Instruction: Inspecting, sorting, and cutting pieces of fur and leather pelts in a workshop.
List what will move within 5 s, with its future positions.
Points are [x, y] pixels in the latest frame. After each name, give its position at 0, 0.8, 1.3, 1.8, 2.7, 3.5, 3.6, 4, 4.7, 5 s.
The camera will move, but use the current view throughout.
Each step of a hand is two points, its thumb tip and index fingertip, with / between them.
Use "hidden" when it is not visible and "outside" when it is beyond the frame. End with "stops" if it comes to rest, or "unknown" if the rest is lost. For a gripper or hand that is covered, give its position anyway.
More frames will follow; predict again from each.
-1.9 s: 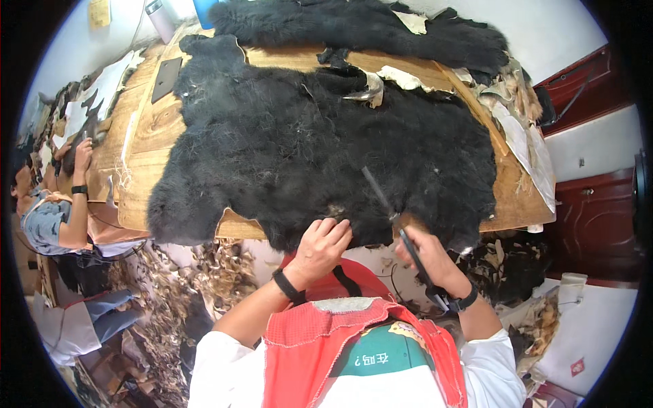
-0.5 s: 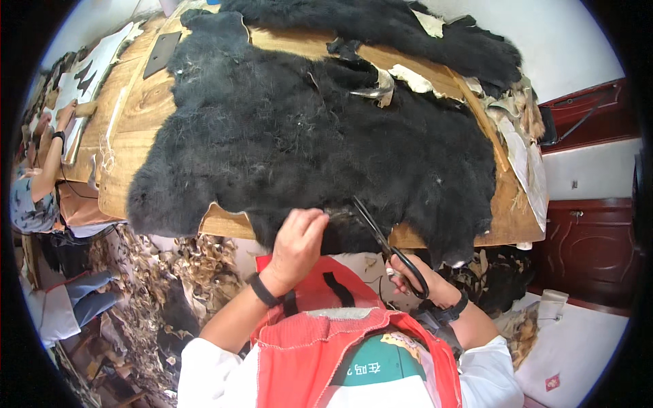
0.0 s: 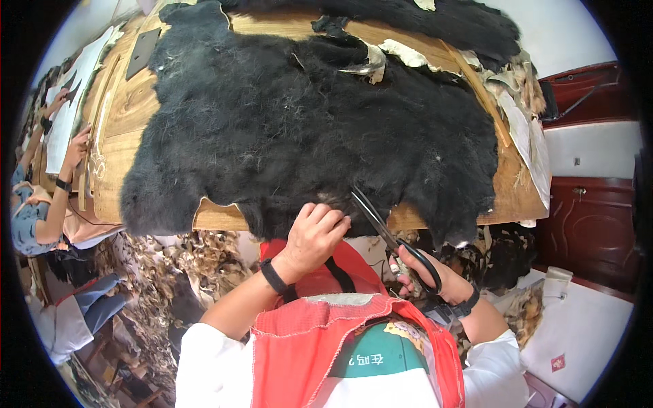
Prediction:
black-handled scissors: [393, 242] [401, 249] [340, 188] [370, 152] [396, 193] [396, 197] [395, 195] [387, 196] [413, 222] [395, 209]
left hand: [345, 231]/[349, 219] [325, 214]/[326, 200] [323, 206]/[322, 198] [322, 198]/[323, 188] [321, 197]/[323, 194] [310, 205]/[315, 199] [310, 204]/[315, 199] [309, 205]/[311, 199] [322, 212]/[327, 205] [324, 217]/[327, 207]
right hand: [401, 246]/[393, 267] [397, 270]/[416, 263] [361, 205]/[366, 191] [372, 186]/[381, 173] [415, 211]/[425, 183] [413, 214]/[425, 187] [413, 215]/[424, 188] [406, 212]/[419, 188] [410, 242]/[430, 233] [394, 223]/[416, 221]

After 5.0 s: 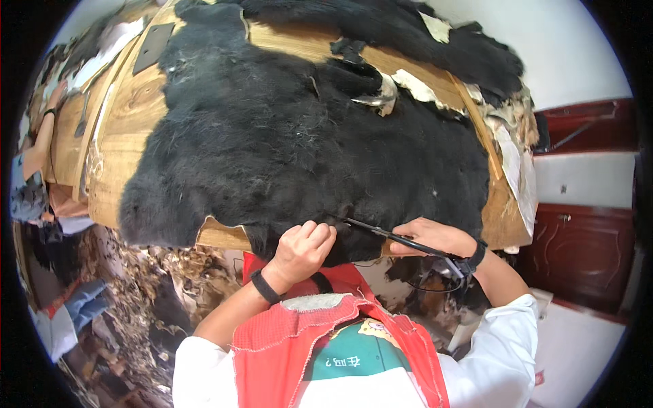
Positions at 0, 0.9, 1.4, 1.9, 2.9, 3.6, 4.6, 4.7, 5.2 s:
large black fur pelt: [308, 153] [301, 173] [303, 171] [297, 170] [309, 160] [308, 159] [318, 156] [319, 155] [355, 161]
black-handled scissors: [393, 237] [371, 194] [373, 189] [366, 180] [379, 223] [373, 221] [430, 181] [425, 172] [458, 128]
left hand: [325, 240]/[330, 231] [273, 245]/[252, 247] [329, 239]/[308, 229] [326, 246]/[292, 228] [329, 224]/[330, 220] [278, 234]/[278, 228] [186, 165]/[168, 155] [186, 163]/[168, 155] [150, 182]/[147, 183]
right hand: [392, 251]/[410, 248] [388, 208]/[398, 188] [388, 197]/[404, 186] [392, 194]/[388, 158] [391, 248]/[406, 213] [374, 251]/[396, 231] [437, 203]/[448, 189] [433, 194]/[444, 181] [456, 140]/[464, 138]

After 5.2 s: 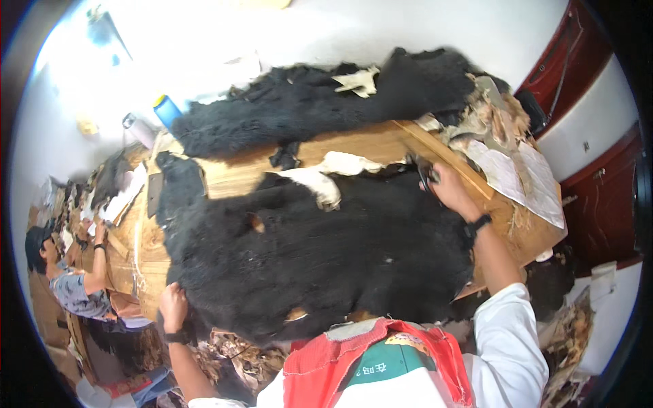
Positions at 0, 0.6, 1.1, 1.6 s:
large black fur pelt: [321, 250] [347, 243] [316, 237] [294, 235]
black-handled scissors: [423, 171] [438, 192] [405, 155] [461, 115]
left hand: [182, 290]/[180, 291] [308, 200]/[310, 170] [183, 207]/[167, 209] [135, 197]/[139, 202]
right hand: [425, 185]/[435, 177] [443, 213]/[453, 203] [415, 176]/[421, 157] [471, 147]/[476, 120]

